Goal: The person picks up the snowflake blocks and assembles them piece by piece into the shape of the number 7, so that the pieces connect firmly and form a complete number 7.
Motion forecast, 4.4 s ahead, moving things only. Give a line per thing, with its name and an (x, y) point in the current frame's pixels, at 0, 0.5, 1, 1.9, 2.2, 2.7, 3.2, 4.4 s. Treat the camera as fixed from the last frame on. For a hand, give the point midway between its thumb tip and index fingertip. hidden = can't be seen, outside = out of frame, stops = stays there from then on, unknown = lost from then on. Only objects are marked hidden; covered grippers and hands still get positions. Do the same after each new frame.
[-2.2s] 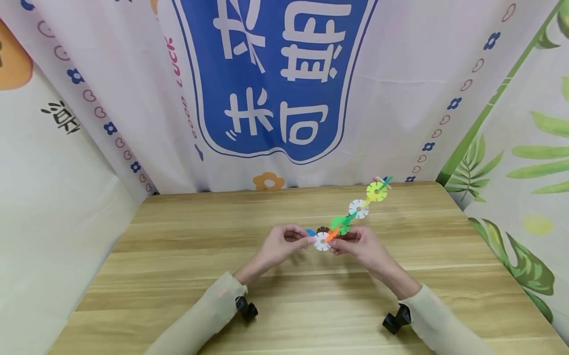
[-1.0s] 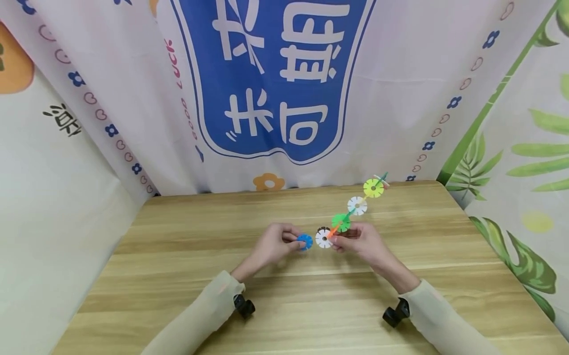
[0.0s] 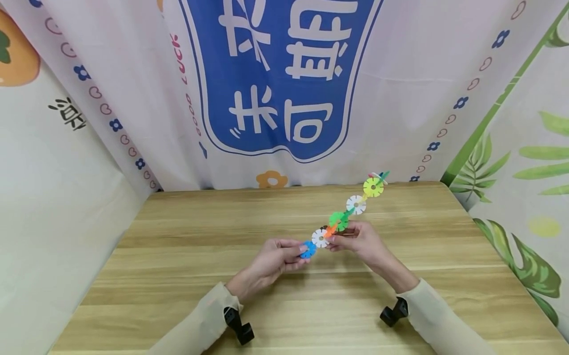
multicolored snowflake block chain: (349, 212) (345, 215) (344, 217) (346, 215) (364, 204) (377, 202) (371, 204) (355, 209)
blue snowflake block: (308, 249) (310, 254) (307, 249) (311, 247) (327, 231) (337, 226) (332, 230) (318, 239)
brown snowflake block: (326, 230) (326, 230) hidden hidden hidden (327, 230) (325, 244) (303, 251)
left hand: (300, 248) (302, 252) (298, 247) (301, 246) (307, 227) (319, 231) (315, 247) (293, 252)
right hand: (320, 236) (317, 240) (312, 240) (318, 239) (334, 225) (346, 220) (341, 224) (326, 230)

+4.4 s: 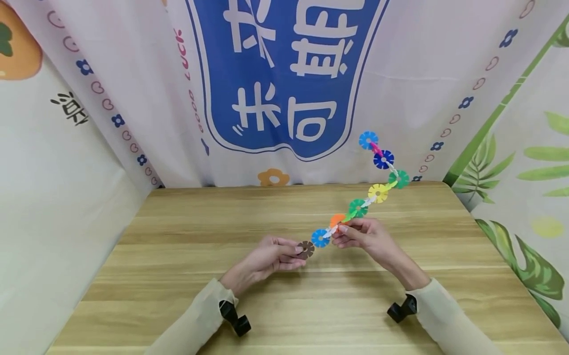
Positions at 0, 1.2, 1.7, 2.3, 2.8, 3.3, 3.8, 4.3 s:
right hand: (329, 229) (326, 231) (323, 227) (323, 227) (320, 236) (315, 240) (319, 244) (342, 224)

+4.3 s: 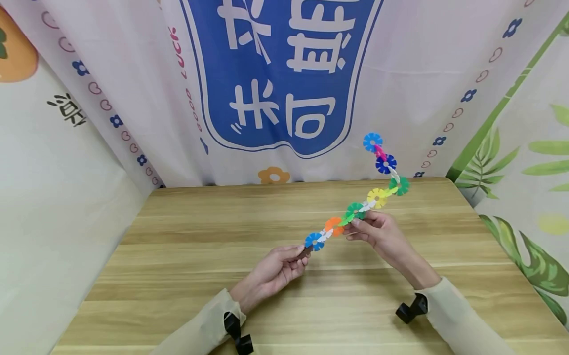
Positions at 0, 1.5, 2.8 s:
multicolored snowflake block chain: (356, 212) (329, 242) (323, 242)
blue snowflake block: (315, 242) (330, 297) (328, 286)
brown snowflake block: (305, 252) (331, 315) (329, 301)
left hand: (300, 248) (268, 204) (273, 208)
right hand: (342, 222) (320, 251) (320, 247)

